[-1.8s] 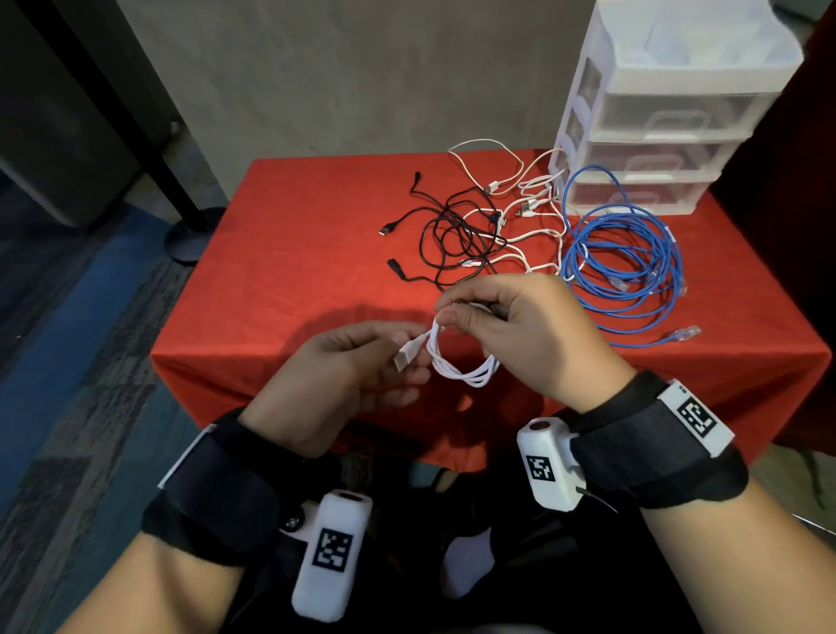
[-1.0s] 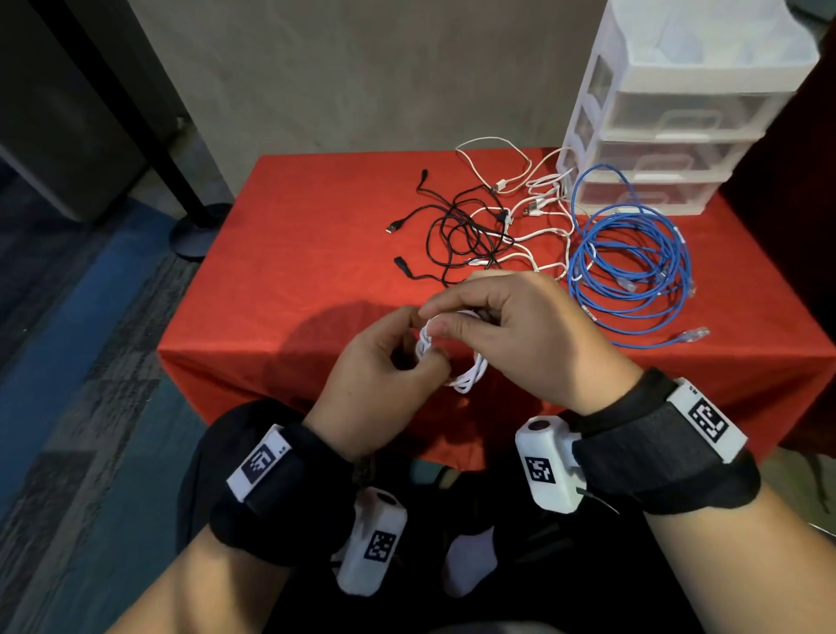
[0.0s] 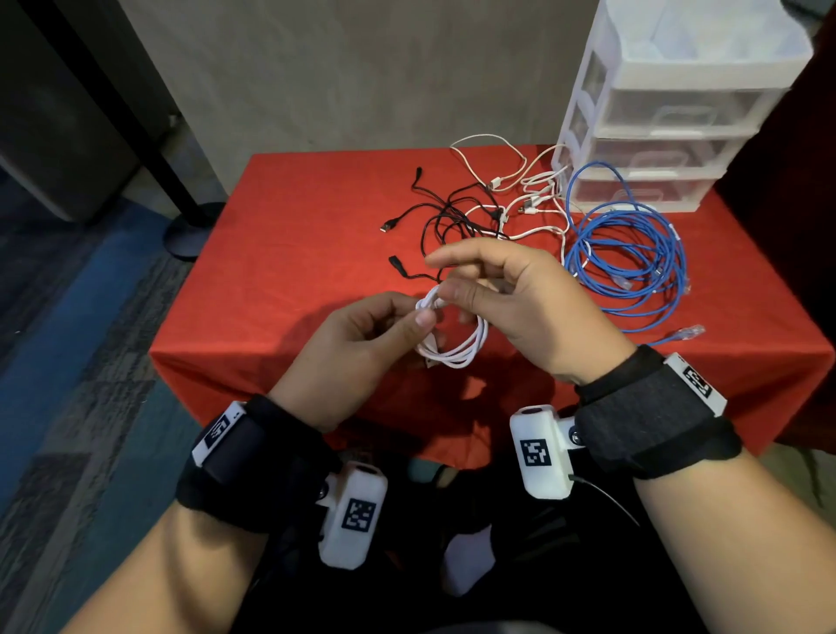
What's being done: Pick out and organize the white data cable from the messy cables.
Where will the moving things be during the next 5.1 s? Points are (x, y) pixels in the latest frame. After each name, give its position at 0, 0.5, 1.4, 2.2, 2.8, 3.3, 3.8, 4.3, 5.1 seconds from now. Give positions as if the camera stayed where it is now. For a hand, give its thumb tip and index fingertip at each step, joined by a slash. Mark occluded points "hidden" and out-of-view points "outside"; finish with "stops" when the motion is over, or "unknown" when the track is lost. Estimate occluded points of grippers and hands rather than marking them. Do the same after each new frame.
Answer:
thin white USB cable: (452, 328) (381, 294) (262, 282) stops
thick white USB cable: (536, 222) (536, 222) (534, 222) (546, 201) (573, 227) (510, 231) (514, 224) (492, 218) (618, 122)
blue ethernet cable bundle: (627, 259) (627, 259) (627, 259) (627, 259) (627, 259) (630, 260) (644, 237) (624, 258) (671, 237)
left hand: (429, 314)/(439, 322) (363, 287)/(372, 294) (339, 251)/(348, 253) (472, 270)/(469, 263) (545, 262)/(536, 291) (444, 167)/(455, 205) (441, 152)/(456, 197) (432, 163)/(458, 195) (388, 224)/(389, 216)
right hand: (445, 291)/(433, 270) (473, 287)/(467, 288) (542, 251)/(550, 253) outside (640, 44)/(639, 59) (613, 285)/(680, 233) (711, 31)/(715, 31) (584, 192)/(600, 188) (624, 79)/(623, 82)

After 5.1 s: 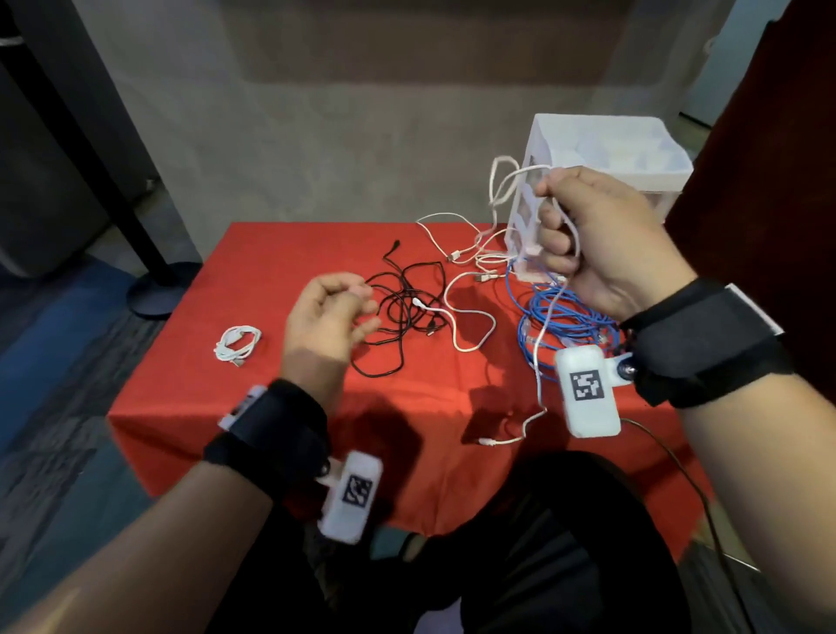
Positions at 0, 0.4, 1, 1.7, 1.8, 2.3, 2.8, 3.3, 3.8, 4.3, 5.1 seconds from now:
thick white USB cable: (542, 222) (474, 221) (446, 303) (395, 306) (383, 313) (442, 315) (447, 325) (429, 326) (416, 320) (369, 297) (409, 325)
left hand: (359, 293)/(360, 287) (519, 450)/(523, 406) (399, 262)/(398, 289) (314, 200)/(338, 236) (323, 210)/(346, 247) (409, 286)/(435, 328) (419, 316)/(423, 333) (399, 298)/(389, 315) (385, 281)/(399, 304) (335, 257)/(342, 274) (390, 295)/(396, 311)
right hand: (547, 188)/(546, 192) (530, 145)/(517, 157) (430, 258)/(416, 209) (412, 330)/(391, 339) (402, 346)/(394, 365) (435, 292)/(423, 285) (425, 296)/(436, 299) (428, 294)/(433, 303) (427, 285)/(426, 292) (435, 299)/(442, 316) (430, 290)/(459, 313)

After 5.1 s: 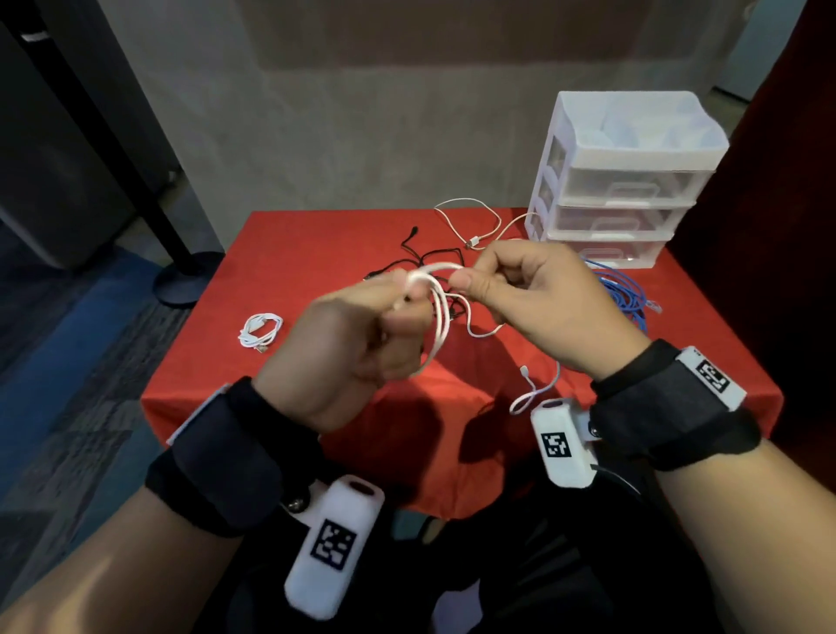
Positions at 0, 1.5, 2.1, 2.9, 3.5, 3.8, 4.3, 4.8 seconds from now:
thick white USB cable: (431, 311) (405, 293) (413, 358) (436, 338) (464, 337) (449, 340) (462, 360) (440, 347)
left hand: (412, 281)/(418, 297) (409, 263)/(418, 283) (425, 359)/(395, 378) (434, 318)/(437, 330) (437, 336)/(454, 333) (425, 326)/(438, 354) (441, 337)/(442, 364) (416, 322)/(426, 350)
right hand: (451, 276)/(481, 299) (419, 376)/(421, 396) (472, 385)/(460, 397) (436, 337)/(438, 303) (459, 291)/(473, 295) (458, 299)/(473, 314) (455, 294)/(468, 295) (439, 349)/(427, 333)

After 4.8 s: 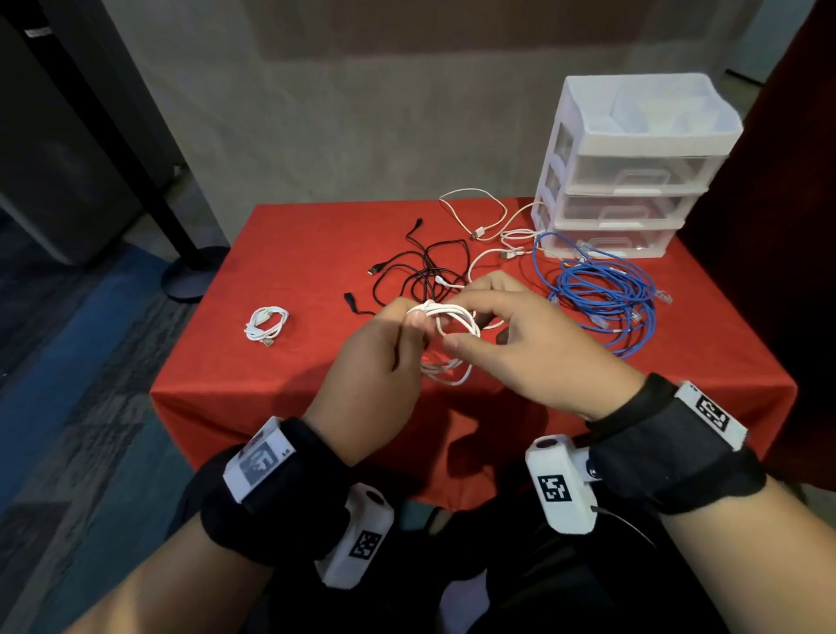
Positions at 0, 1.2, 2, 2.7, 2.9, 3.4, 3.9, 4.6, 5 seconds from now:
thick white USB cable: (445, 339) (383, 310) (424, 298) (428, 295) (414, 290) (446, 288) (448, 291) (451, 291) (435, 292)
left hand: (421, 313)/(432, 341) (350, 286)/(359, 312) (390, 271)/(412, 303) (392, 267)/(408, 298) (378, 258)/(403, 285) (415, 265)/(443, 287) (407, 272)/(440, 284) (451, 303)/(441, 270) (426, 300)/(416, 309)
right hand: (444, 340)/(432, 324) (491, 328)/(485, 308) (476, 295)/(454, 294) (432, 351)/(425, 324) (456, 343)/(461, 344) (466, 313)/(441, 316) (463, 311)/(452, 291) (455, 319)/(452, 296) (441, 330)/(447, 315)

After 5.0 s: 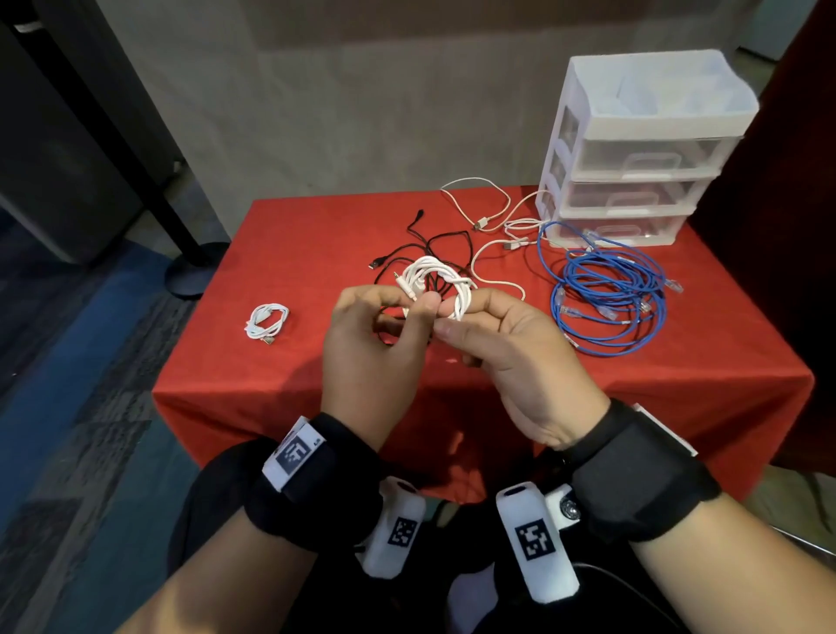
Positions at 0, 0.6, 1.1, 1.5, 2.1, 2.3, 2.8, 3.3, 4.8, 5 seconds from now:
thick white USB cable: (436, 288) (448, 266) (455, 311) (460, 319) (451, 330) (451, 328) (444, 331) (459, 336) (446, 346) (442, 347)
left hand: (427, 297)/(417, 306) (400, 281)/(423, 272) (415, 285)/(405, 260) (435, 300)/(446, 320) (424, 303)/(432, 292) (423, 301)/(436, 304) (422, 303)/(441, 316) (441, 312)/(456, 316) (426, 318)/(431, 313) (422, 320)/(425, 309)
right hand: (442, 328)/(449, 312) (459, 287)/(453, 275) (445, 304)/(444, 285) (458, 294)/(465, 300) (455, 294)/(456, 326) (453, 299)/(448, 324) (448, 309)/(442, 299) (467, 311)/(454, 305) (446, 331)/(453, 317) (444, 332)/(439, 317)

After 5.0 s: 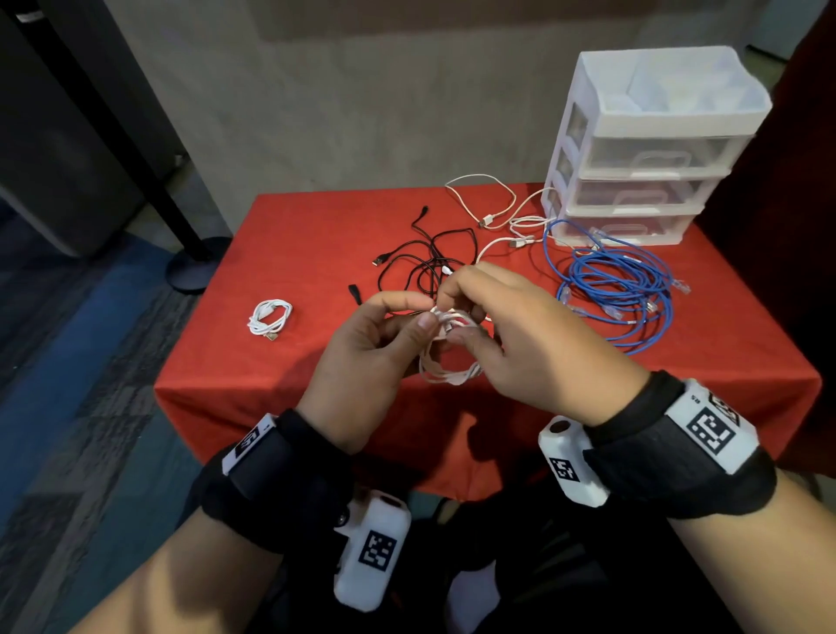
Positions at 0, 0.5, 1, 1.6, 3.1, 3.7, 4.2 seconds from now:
thick white USB cable: (449, 346) (452, 353) (435, 351) (450, 336) (447, 336) (434, 320) (441, 307)
left hand: (429, 319)/(432, 307) (432, 338)/(425, 317) (414, 323)/(413, 310) (435, 323)/(422, 311) (429, 316)/(424, 302) (417, 310)/(412, 294) (398, 315)/(410, 308)
right hand: (452, 331)/(447, 315) (450, 335)/(447, 320) (436, 337)/(445, 312) (448, 325)/(444, 312) (439, 303)/(438, 305) (445, 312)/(439, 302) (457, 302)/(447, 287)

